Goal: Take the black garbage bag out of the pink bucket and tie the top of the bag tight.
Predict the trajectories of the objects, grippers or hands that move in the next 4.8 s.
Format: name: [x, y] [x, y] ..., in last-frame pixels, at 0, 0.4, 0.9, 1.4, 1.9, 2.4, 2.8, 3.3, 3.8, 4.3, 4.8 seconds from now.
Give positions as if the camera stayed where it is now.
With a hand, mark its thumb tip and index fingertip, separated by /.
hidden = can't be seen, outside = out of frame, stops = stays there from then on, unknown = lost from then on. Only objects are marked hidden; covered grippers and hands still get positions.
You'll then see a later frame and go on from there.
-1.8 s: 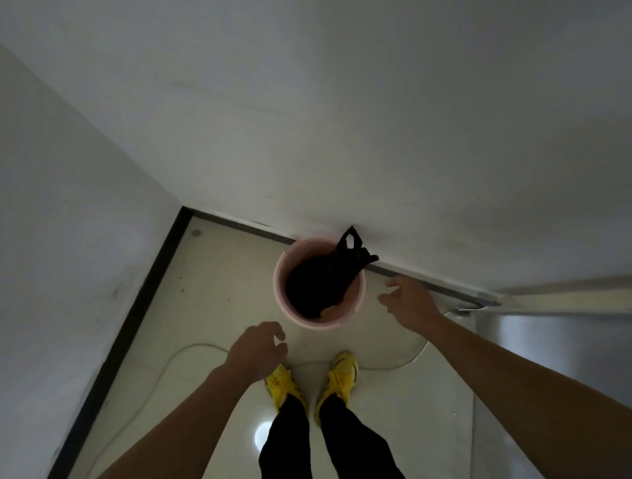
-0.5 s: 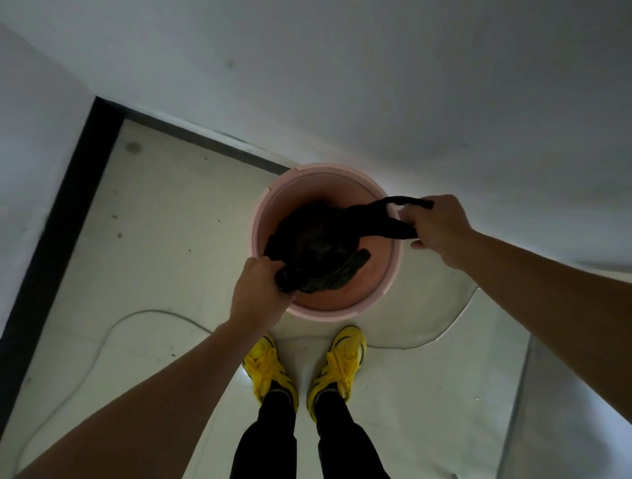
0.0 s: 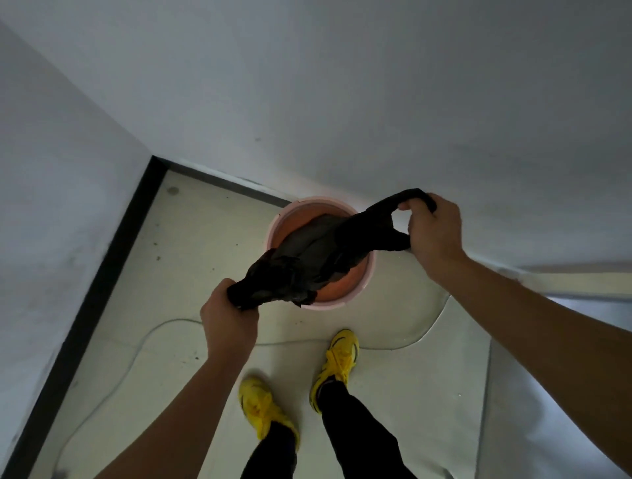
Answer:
black garbage bag: [314, 257] [255, 383] [241, 477] [268, 401] [267, 385] [278, 382] [287, 384] [285, 390] [281, 400] [288, 400] [288, 410]
left hand: [241, 302]/[241, 302] [134, 395]/[134, 396] [163, 443]/[170, 441] [215, 358]/[213, 353] [227, 365]/[218, 345] [270, 396]/[261, 368] [259, 385]/[258, 383] [265, 389]/[263, 381] [261, 389]/[265, 394] [285, 398]/[286, 408] [281, 390]/[280, 382]
right hand: [412, 201]/[400, 205] [445, 313]/[434, 337] [356, 414]/[343, 415] [334, 365]/[328, 354] [290, 392]/[300, 342] [295, 377]/[299, 362] [314, 373]/[315, 363] [303, 378]/[306, 363] [302, 378]/[292, 371] [307, 369]/[306, 372] [284, 393]/[287, 377]

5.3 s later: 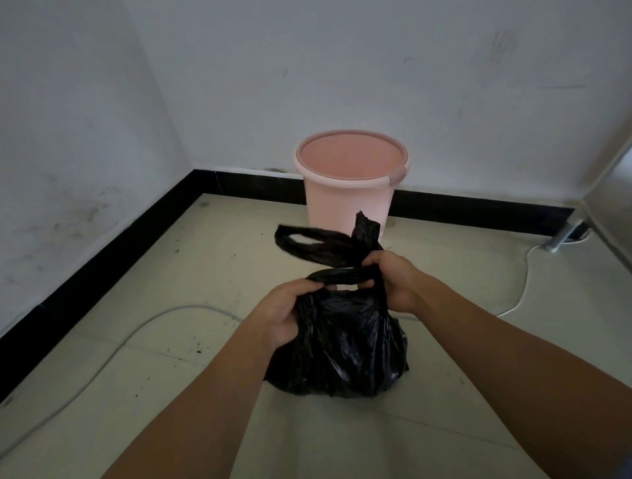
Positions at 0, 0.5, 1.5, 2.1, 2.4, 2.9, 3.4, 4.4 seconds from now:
black garbage bag: [339, 341] [340, 346] [330, 340] [326, 328] [328, 331] [336, 365] [333, 367] [354, 364]
left hand: [324, 288]/[335, 291] [341, 301]/[342, 301] [301, 267]/[309, 272] [264, 280]/[265, 268] [240, 283]/[258, 284] [291, 315]/[295, 331] [315, 322]/[315, 329] [274, 257]/[272, 257]
right hand: [362, 267]/[358, 266] [359, 269]/[354, 276] [358, 262]/[339, 255] [397, 258]/[388, 247] [424, 282]/[417, 272] [407, 252]/[385, 269] [352, 279]/[354, 290] [326, 294]/[336, 300]

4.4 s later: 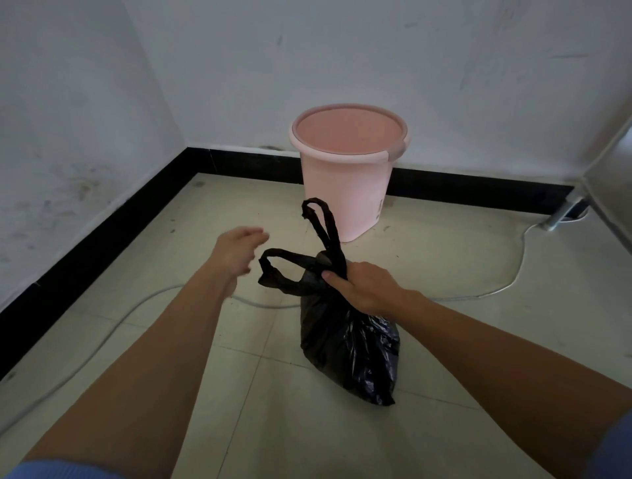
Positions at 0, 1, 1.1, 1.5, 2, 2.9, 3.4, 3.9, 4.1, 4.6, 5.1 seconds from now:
black garbage bag: [351, 338] [326, 350] [316, 347] [302, 350] [312, 380] [322, 383] [324, 365] [330, 356] [325, 332] [314, 327] [288, 308]
left hand: [270, 232]/[268, 233] [318, 307]/[321, 307] [312, 307]/[317, 304] [309, 301]/[316, 290] [308, 330]/[312, 328] [317, 316]/[327, 303] [331, 291]/[317, 291] [335, 291]/[314, 289] [332, 272]/[308, 269] [290, 279]/[272, 277] [229, 359]/[222, 366]
right hand: [322, 269]/[333, 276] [332, 256]/[320, 279] [331, 265]/[320, 285] [340, 277]/[339, 270] [334, 296]/[337, 295] [361, 268]/[358, 274] [373, 250]/[370, 255] [375, 245]/[371, 251] [373, 243]/[368, 248] [374, 245]/[370, 249] [333, 308]/[332, 303]

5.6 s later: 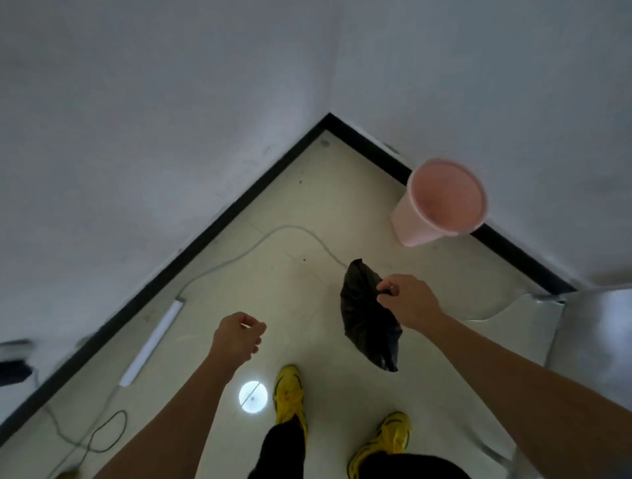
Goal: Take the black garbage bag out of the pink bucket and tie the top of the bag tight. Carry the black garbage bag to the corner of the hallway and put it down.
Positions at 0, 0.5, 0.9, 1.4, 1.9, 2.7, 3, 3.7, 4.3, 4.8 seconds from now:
black garbage bag: [368, 316] outside hidden hidden hidden hidden hidden hidden hidden outside
left hand: [263, 328]/[258, 333] outside unknown
right hand: [380, 297]/[378, 291] outside unknown

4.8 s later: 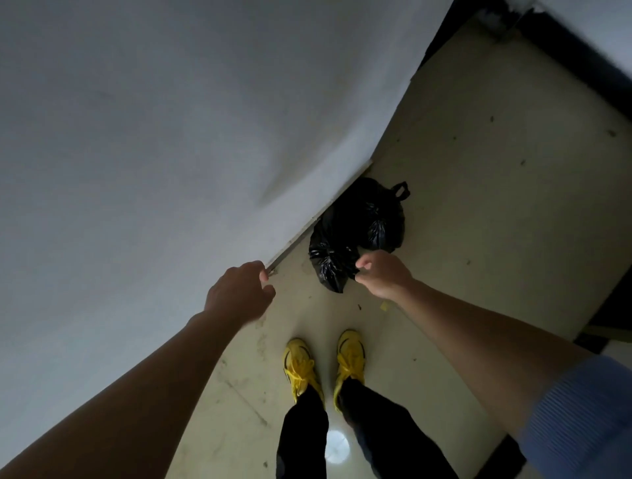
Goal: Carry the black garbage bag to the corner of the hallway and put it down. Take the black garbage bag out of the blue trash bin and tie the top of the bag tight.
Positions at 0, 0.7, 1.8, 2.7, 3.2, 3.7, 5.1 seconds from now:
left hand: [271, 281]/[266, 274] outside unknown
right hand: [358, 275]/[356, 265] outside unknown

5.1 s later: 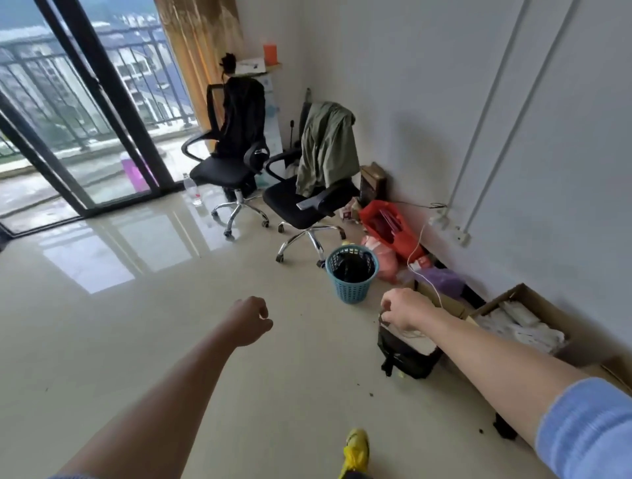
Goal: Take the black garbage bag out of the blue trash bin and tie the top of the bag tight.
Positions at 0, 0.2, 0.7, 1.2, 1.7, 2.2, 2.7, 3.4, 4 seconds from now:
black garbage bag: [353, 268] [353, 268] [353, 268] [353, 268] [354, 263] [351, 286] [345, 285] [351, 266] [339, 259]
left hand: [270, 320]/[264, 317] [284, 275]/[280, 275] [298, 210]/[295, 211] [331, 199]/[330, 200] [350, 242]/[346, 243] [340, 270]/[341, 272] [336, 258]/[332, 261] [329, 232]/[330, 234] [305, 226]/[306, 229]
right hand: [382, 318]/[383, 310] [370, 279]/[370, 276] [360, 222]/[364, 222] [372, 220]/[375, 224] [380, 249]/[382, 252] [376, 264]/[376, 266] [357, 269]/[365, 271] [363, 250]/[368, 250] [354, 246]/[352, 247]

